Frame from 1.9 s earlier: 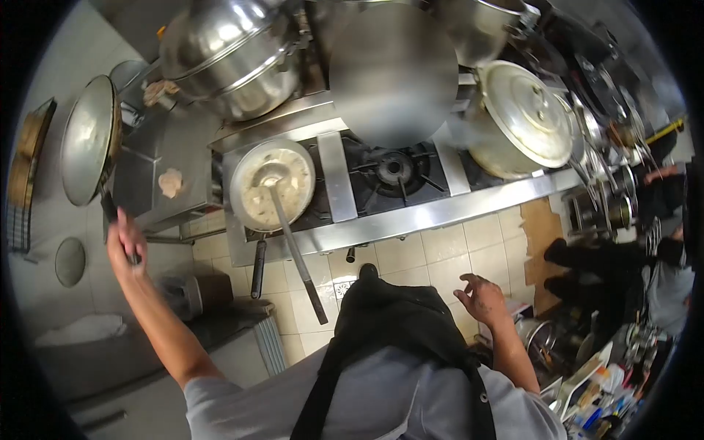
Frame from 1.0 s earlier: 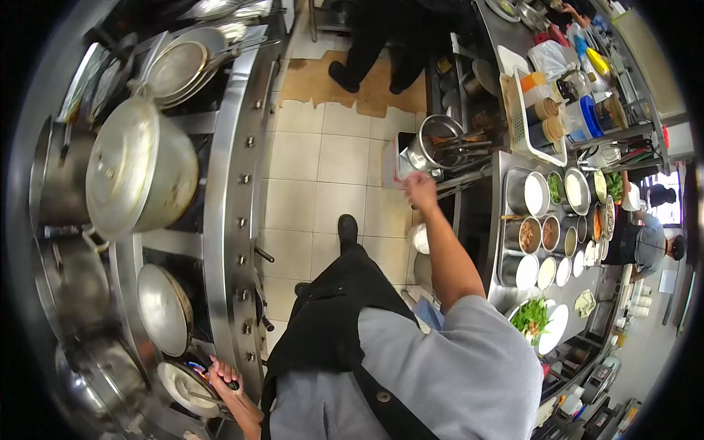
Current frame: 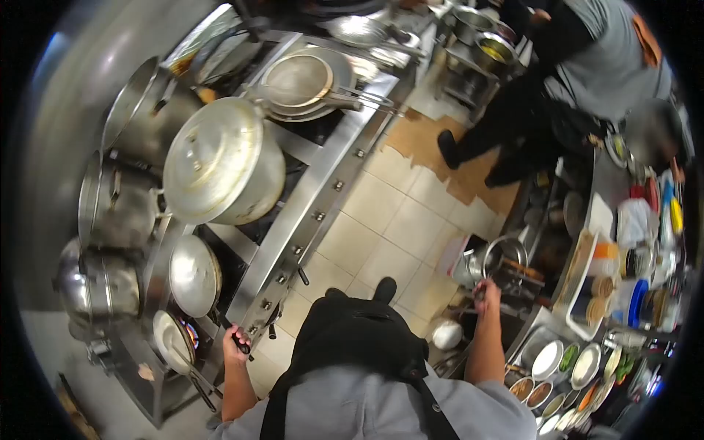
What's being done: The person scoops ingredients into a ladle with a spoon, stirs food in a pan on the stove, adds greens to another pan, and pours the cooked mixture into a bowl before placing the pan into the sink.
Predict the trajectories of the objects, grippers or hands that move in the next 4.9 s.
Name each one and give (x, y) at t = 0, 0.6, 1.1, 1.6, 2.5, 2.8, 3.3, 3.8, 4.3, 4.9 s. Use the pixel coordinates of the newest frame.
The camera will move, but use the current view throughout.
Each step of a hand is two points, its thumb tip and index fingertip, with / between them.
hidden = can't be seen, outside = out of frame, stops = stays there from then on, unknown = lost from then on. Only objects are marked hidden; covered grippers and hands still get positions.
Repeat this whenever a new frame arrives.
frying pan with black handle: (195, 276) (194, 275) (161, 288) (113, 216) (185, 89) (147, 120) (126, 278) (191, 284) (188, 272) (187, 280)
long-handled steel ladle: (492, 269) (408, 135) (246, 38) (244, 44) (210, 5) (157, 81) (141, 266) (209, 296) stops
left hand: (233, 327)/(233, 328) (230, 324)/(232, 328) (206, 349)/(203, 347) (144, 303)/(143, 296) (178, 153)/(178, 154) (134, 229)/(135, 225) (163, 381)/(161, 378) (225, 350)/(223, 349) (225, 324)/(228, 331) (220, 328)/(233, 335)
right hand: (484, 280)/(483, 282) (362, 270)/(358, 238) (234, 55)/(234, 58) (243, 40)/(243, 42) outside/(191, 1) (138, 68)/(122, 104) (180, 363)/(164, 342) (220, 347)/(219, 339) (381, 296)/(390, 264) unknown

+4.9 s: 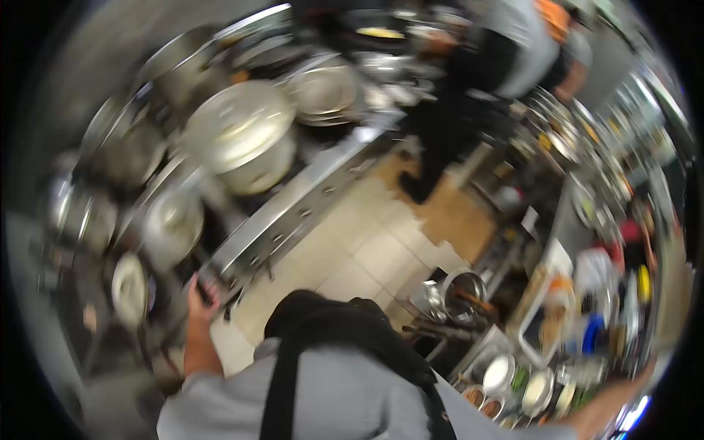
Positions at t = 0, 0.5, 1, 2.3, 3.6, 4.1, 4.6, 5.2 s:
left hand: (194, 274)/(204, 284) (188, 286)/(209, 284) (239, 286)/(240, 282) (220, 328)/(226, 329) (276, 292)/(271, 295) (250, 312)/(254, 317) unknown

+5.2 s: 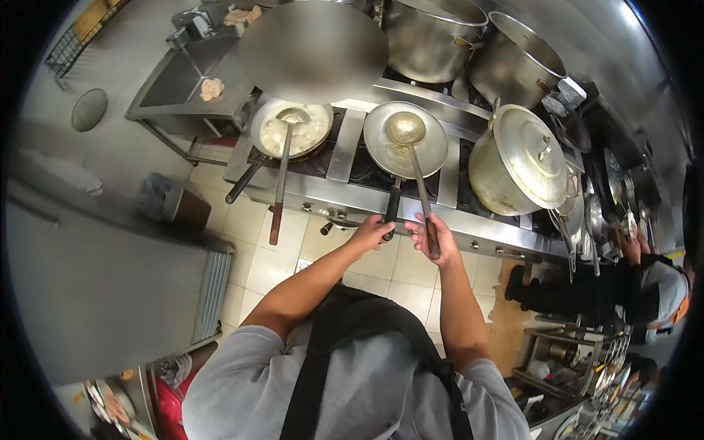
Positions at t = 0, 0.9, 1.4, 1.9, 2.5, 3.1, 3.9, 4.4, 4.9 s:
long-handled steel ladle: (417, 170) (415, 172) (387, 162) (391, 159) (390, 160) (388, 163) (372, 139) (369, 132) (370, 131)
steel mixing bowl: hidden hidden outside outside outside outside (452, 162) (424, 121) (430, 90)
leafy greens: hidden hidden outside outside outside outside (449, 164) (405, 133) (406, 159)
left hand: (393, 225)/(387, 222) (381, 210)/(376, 214) (389, 191)/(378, 199) (387, 202)/(379, 202) (391, 201)/(382, 201) (387, 202)/(377, 211) (358, 172)/(357, 177) (369, 170)/(365, 176) (365, 175)/(362, 179)
right hand: (433, 215)/(418, 218) (408, 222)/(409, 223) (399, 239)/(385, 232) outside outside outside (473, 191)/(470, 184) (448, 132)/(449, 127) (456, 109)/(456, 104)

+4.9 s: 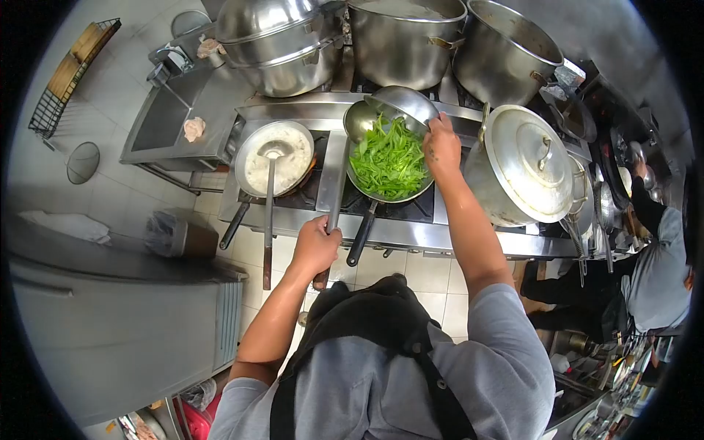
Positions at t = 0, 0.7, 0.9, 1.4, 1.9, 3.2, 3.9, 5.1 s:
long-handled steel ladle: (344, 170) (320, 163) (323, 152) (374, 122) (527, 49) (563, 52) (571, 40) (439, 156)
steel mixing bowl: (403, 112) (418, 133) (404, 146) (391, 141) (391, 141) (391, 141) (391, 141) (379, 145)
left hand: (339, 230)/(338, 233) (316, 245)/(321, 237) (320, 240)/(325, 231) (384, 218)/(386, 207) (419, 179)/(423, 169) (327, 207)/(329, 207) (345, 166)/(344, 169) (344, 149)/(345, 156)
right hand: (432, 132)/(432, 126) (438, 162)/(442, 153) (419, 169)/(420, 164) (381, 251)/(369, 249) (537, 168)/(528, 136) (562, 61)/(563, 62) (592, 48)/(595, 51) (496, 244)/(472, 222)

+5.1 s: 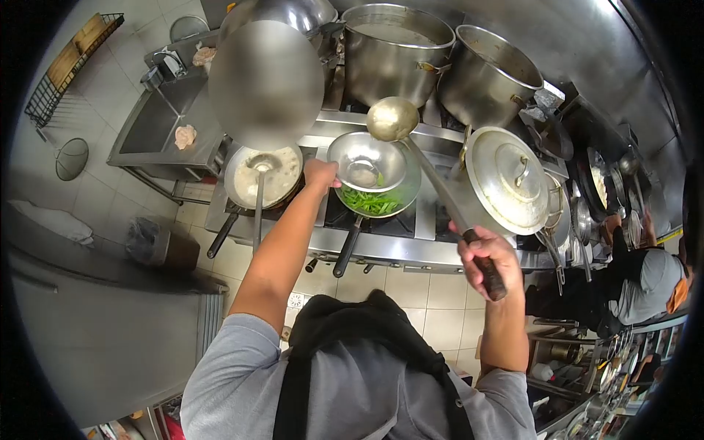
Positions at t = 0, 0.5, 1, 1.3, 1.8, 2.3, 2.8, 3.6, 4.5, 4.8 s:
long-handled steel ladle: (428, 170) (402, 189) (427, 182) (430, 186) (491, 164) (553, 77) (538, 72) (550, 56) (399, 222) (389, 229)
steel mixing bowl: (367, 162) (364, 158) (372, 131) (392, 121) (348, 120) (321, 157) (310, 179) (292, 180) (150, 280) (143, 286)
left hand: (334, 165)/(335, 171) (332, 164)/(329, 167) (341, 140)/(336, 134) (359, 138)/(360, 129) (327, 147)/(323, 137) (292, 209)/(285, 199) (280, 239)/(272, 224) (265, 243)/(258, 229) (156, 319)/(153, 307) (150, 321)/(147, 311)
right hand: (478, 246)/(456, 228) (425, 273)/(418, 251) (447, 285)/(453, 254) (457, 288)/(464, 252) (510, 290)/(509, 256) (552, 93)/(553, 97) (545, 69)/(546, 72) (577, 68)/(562, 72) (448, 250)/(441, 247) (433, 260)/(433, 260)

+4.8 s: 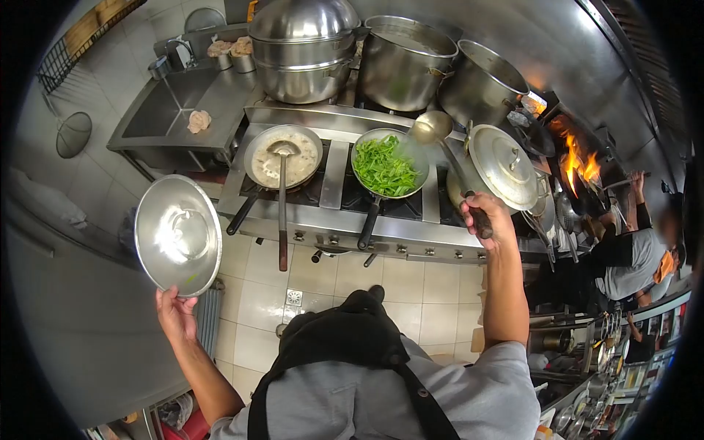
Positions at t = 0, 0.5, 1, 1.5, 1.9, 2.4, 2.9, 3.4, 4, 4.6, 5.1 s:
long-handled steel ladle: (451, 161) (438, 160) (491, 93) (505, 71) (492, 47) (415, 30) (364, 33) (364, 33) hidden hidden hidden
steel mixing bowl: (178, 236) (172, 246) (185, 226) (198, 219) (216, 206) (214, 209) (168, 216) (159, 192) (153, 123) (347, 399) outside
left hand: (173, 286)/(169, 276) (167, 292)/(164, 282) (180, 274)/(176, 263) (198, 268)/(191, 261) (215, 257)/(204, 248) (211, 258)/(205, 251) (169, 255)/(166, 249) (147, 232)/(146, 227) (142, 170)/(140, 164) (290, 365)/(309, 357) outside
right hand: (472, 197)/(470, 200) (473, 194)/(463, 196) (552, 122)/(523, 120) (494, 100)/(496, 103) (483, 84)/(489, 80) (427, 49)/(431, 45) (266, 164)/(261, 158) (162, 247)/(165, 246) (219, 285)/(216, 280) (300, 422)/(318, 406) outside

